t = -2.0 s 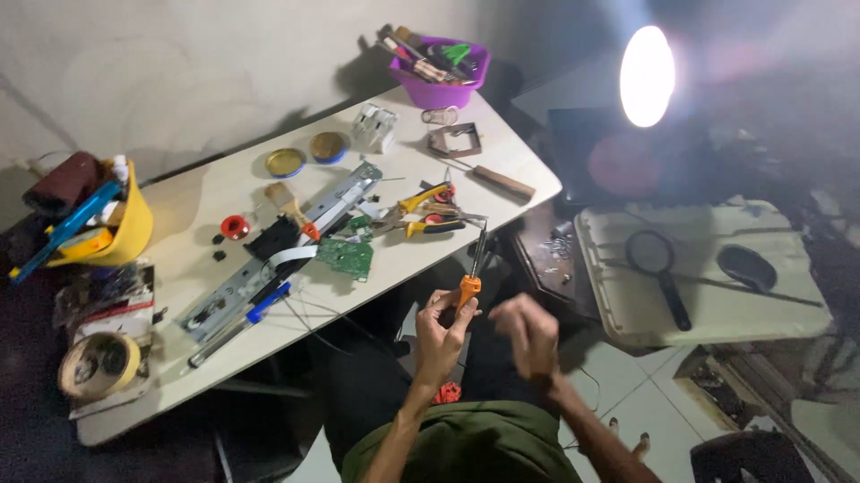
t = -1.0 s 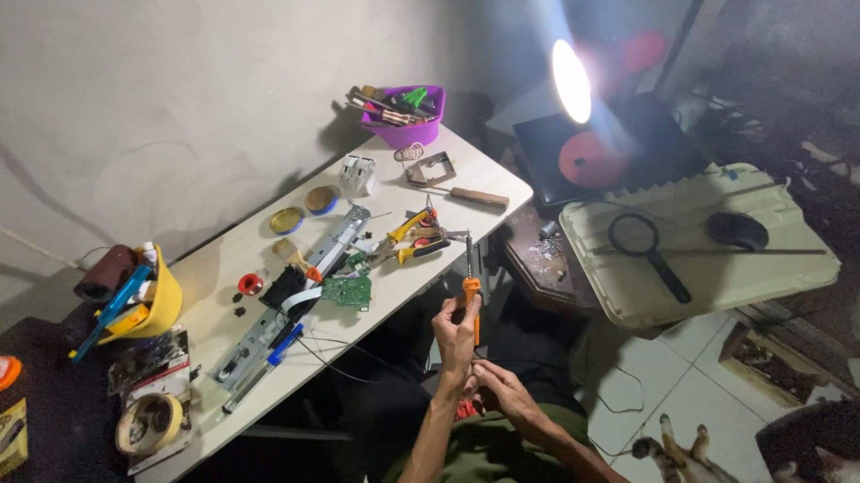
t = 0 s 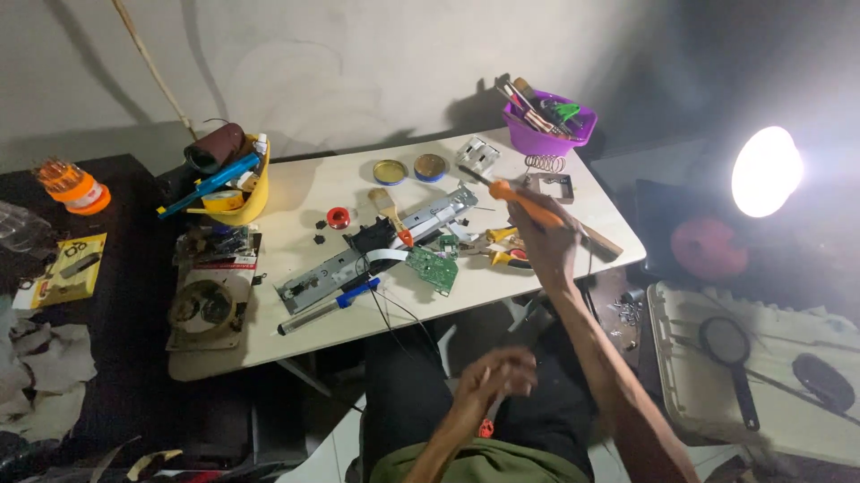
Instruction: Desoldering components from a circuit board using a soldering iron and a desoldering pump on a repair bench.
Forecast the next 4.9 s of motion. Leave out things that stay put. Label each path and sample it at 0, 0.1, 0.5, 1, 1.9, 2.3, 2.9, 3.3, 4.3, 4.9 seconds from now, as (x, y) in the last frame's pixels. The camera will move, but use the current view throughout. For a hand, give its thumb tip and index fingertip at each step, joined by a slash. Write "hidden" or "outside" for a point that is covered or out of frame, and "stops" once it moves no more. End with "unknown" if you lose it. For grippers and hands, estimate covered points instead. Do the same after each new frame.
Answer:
orange-handled soldering iron: (511, 196) (488, 175) (457, 147) (444, 147) (594, 231) (623, 279) (604, 283) (598, 282) (592, 283) (587, 283)
left hand: (509, 361)/(532, 357) (504, 386)/(524, 391) (470, 386)/(488, 392) (476, 391)/(493, 398) (467, 377)/(482, 381) (468, 376)/(482, 376) (466, 376)/(478, 372) stops
right hand: (514, 205)/(519, 188) (493, 177)/(497, 168) (455, 139)/(464, 142) (439, 143)/(452, 144) (628, 237)/(607, 238) (655, 296)/(641, 294) (631, 297)/(616, 299) (625, 297)/(610, 297) (619, 296)/(604, 296) (614, 296)/(601, 294)

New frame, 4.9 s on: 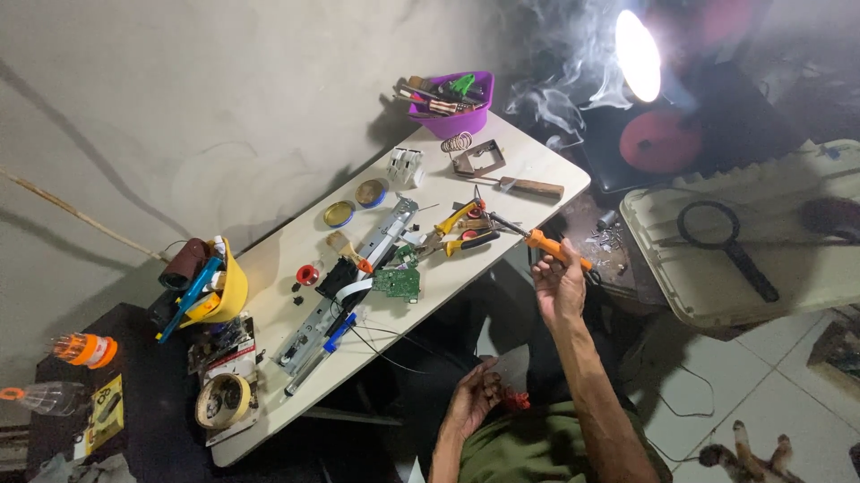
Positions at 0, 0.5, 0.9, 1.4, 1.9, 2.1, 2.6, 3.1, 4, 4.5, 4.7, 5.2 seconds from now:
orange-handled soldering iron: (539, 240) (539, 240) (538, 239) (541, 240) (533, 246) (536, 245) (546, 241) (542, 242) (545, 247) (532, 254) (527, 255) (527, 263)
green circuit board: (396, 282) (396, 282) (396, 282) (396, 282) (396, 282) (396, 282) (396, 282) (397, 273) (417, 266) (428, 264) (437, 257) (454, 250)
left hand: (482, 368)/(494, 361) (480, 367)/(495, 360) (480, 367)/(494, 359) (491, 383)/(500, 386) (324, 362)/(331, 356) (363, 327)/(356, 310) (383, 300)/(396, 264) (384, 292)/(390, 255) (424, 276)/(412, 248) (434, 271)/(420, 249) (437, 257)/(428, 240) (456, 247)/(449, 231)
right hand: (566, 242)/(557, 244) (566, 243)/(559, 243) (564, 242)/(558, 245) (568, 240)/(559, 251) (558, 245)/(551, 253) (560, 245)/(553, 252) (572, 243)/(565, 251) (569, 243)/(558, 250) (573, 245)/(559, 245) (557, 259)/(543, 246) (548, 264)/(540, 247) (530, 272)/(538, 258)

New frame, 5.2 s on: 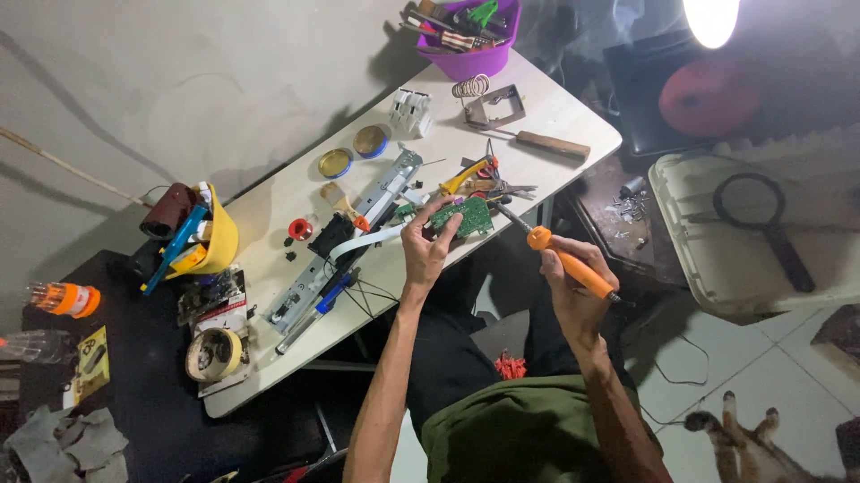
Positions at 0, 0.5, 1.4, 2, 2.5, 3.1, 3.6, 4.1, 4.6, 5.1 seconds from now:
orange-handled soldering iron: (543, 240) (551, 245) (532, 255) (525, 254) (524, 253) (523, 254) (517, 252) (508, 267) (515, 260) (517, 255)
green circuit board: (461, 219) (461, 238) (459, 246) (459, 245) (459, 245) (458, 245) (455, 240) (438, 232) stops
left hand: (463, 215)/(456, 197) (459, 234)/(451, 218) (460, 236)/(451, 223) (459, 237)/(450, 224) (461, 239)/(452, 225) (461, 239)/(452, 225) (453, 236)/(446, 219) (439, 235)/(429, 214) stops
right hand: (544, 251)/(556, 236) (564, 247)/(567, 238) (540, 254)/(544, 248) (534, 256)/(537, 247) (530, 258)/(536, 247) (529, 257)/(534, 249) (518, 263)/(519, 247) (512, 283)/(508, 274) (518, 276)/(523, 255) (530, 257)/(525, 249)

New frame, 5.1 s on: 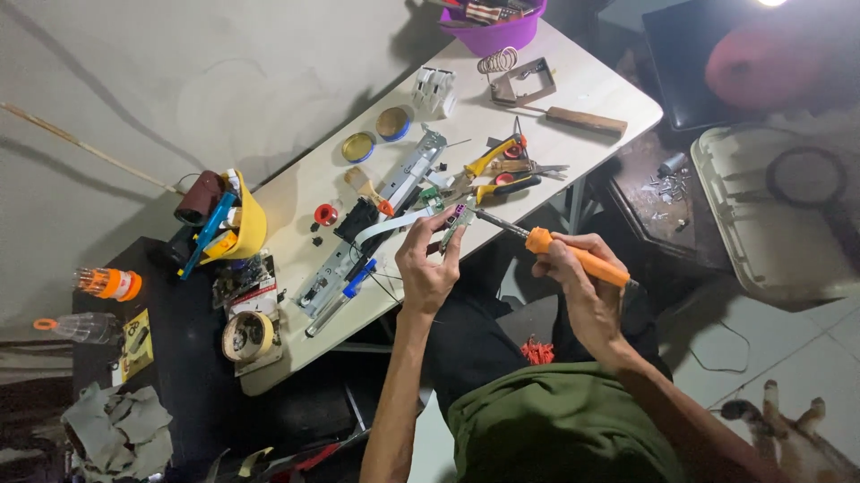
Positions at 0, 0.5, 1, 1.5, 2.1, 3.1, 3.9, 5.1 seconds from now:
orange-handled soldering iron: (542, 241) (530, 249) (616, 217) (661, 207) (647, 211) (616, 225) (552, 264) (550, 261)
green circuit board: (456, 221) (454, 226) (459, 222) (524, 184) (423, 95) (418, 181) (461, 238) (466, 240)
left hand: (462, 225)/(454, 206) (454, 228)/(445, 209) (450, 219)/(440, 203) (522, 177)/(511, 159) (416, 94)/(405, 73) (412, 177)/(402, 156) (459, 232)/(447, 213) (468, 236)/(454, 217)
right hand: (555, 244)/(551, 235) (532, 262)/(536, 246) (634, 223)/(634, 212) (678, 210)/(677, 200) (662, 220)/(666, 206) (630, 235)/(629, 222) (557, 276)/(564, 260) (552, 274)/(560, 257)

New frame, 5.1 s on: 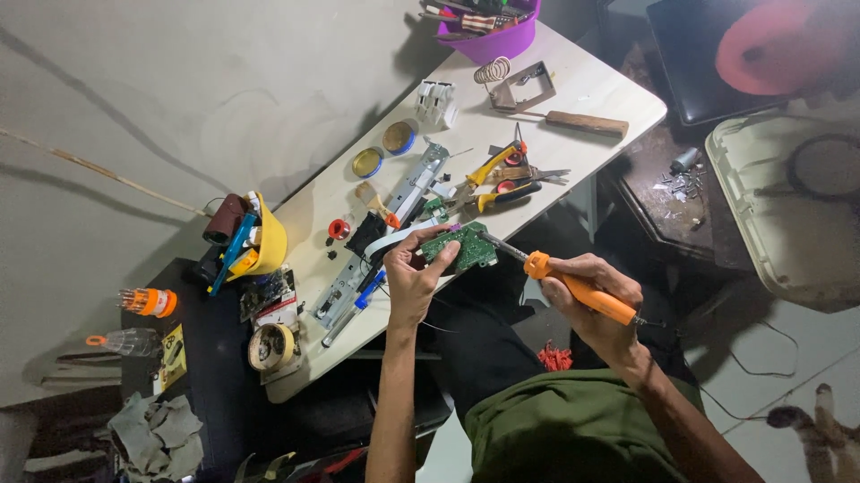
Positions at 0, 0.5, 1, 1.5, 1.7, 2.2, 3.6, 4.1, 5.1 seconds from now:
orange-handled soldering iron: (542, 267) (539, 267) (536, 251) (522, 240) (513, 251) (517, 239) (505, 227) (508, 249) (579, 239)
green circuit board: (460, 248) (457, 248) (453, 232) (435, 217) (434, 224) (432, 215) (418, 218) (408, 215) (322, 103)
left hand: (461, 244)/(448, 227) (457, 244)/(445, 226) (453, 233)/(442, 215) (435, 224)/(429, 205) (435, 227)/(429, 209) (433, 223)/(424, 204) (424, 222)/(420, 206) (404, 211)/(395, 194) (310, 107)/(295, 80)
right hand: (544, 280)/(552, 262) (544, 280)/(547, 262) (541, 264)/(542, 249) (537, 242)/(531, 234) (513, 265)/(514, 250) (528, 247)/(528, 233) (523, 226)/(517, 222) (504, 261)/(511, 243) (590, 249)/(596, 235)

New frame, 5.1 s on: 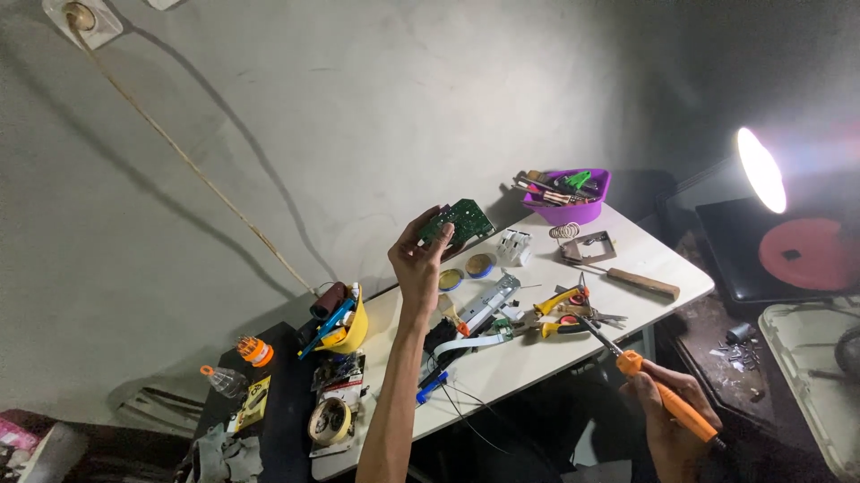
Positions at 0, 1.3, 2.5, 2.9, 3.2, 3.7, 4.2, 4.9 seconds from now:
orange-handled soldering iron: (632, 365) (633, 372) (625, 369) (650, 359) (668, 353) (685, 349) (659, 365) (597, 378)
green circuit board: (456, 225) (513, 344) (475, 258) (562, 238) (631, 251) (635, 267) (537, 335) (522, 350)
left hand: (449, 227)/(442, 210) (511, 341)/(508, 326) (470, 258)/(464, 243) (556, 241)/(551, 218) (628, 249)/(625, 228) (631, 264)/(630, 243) (538, 328)/(531, 311) (524, 346)/(515, 328)
right hand: (641, 375)/(647, 365) (645, 386)/(648, 376) (635, 381)/(640, 373) (664, 370)/(663, 360) (680, 366)/(678, 356) (695, 364)/(696, 350) (673, 370)/(676, 360) (595, 385)/(604, 376)

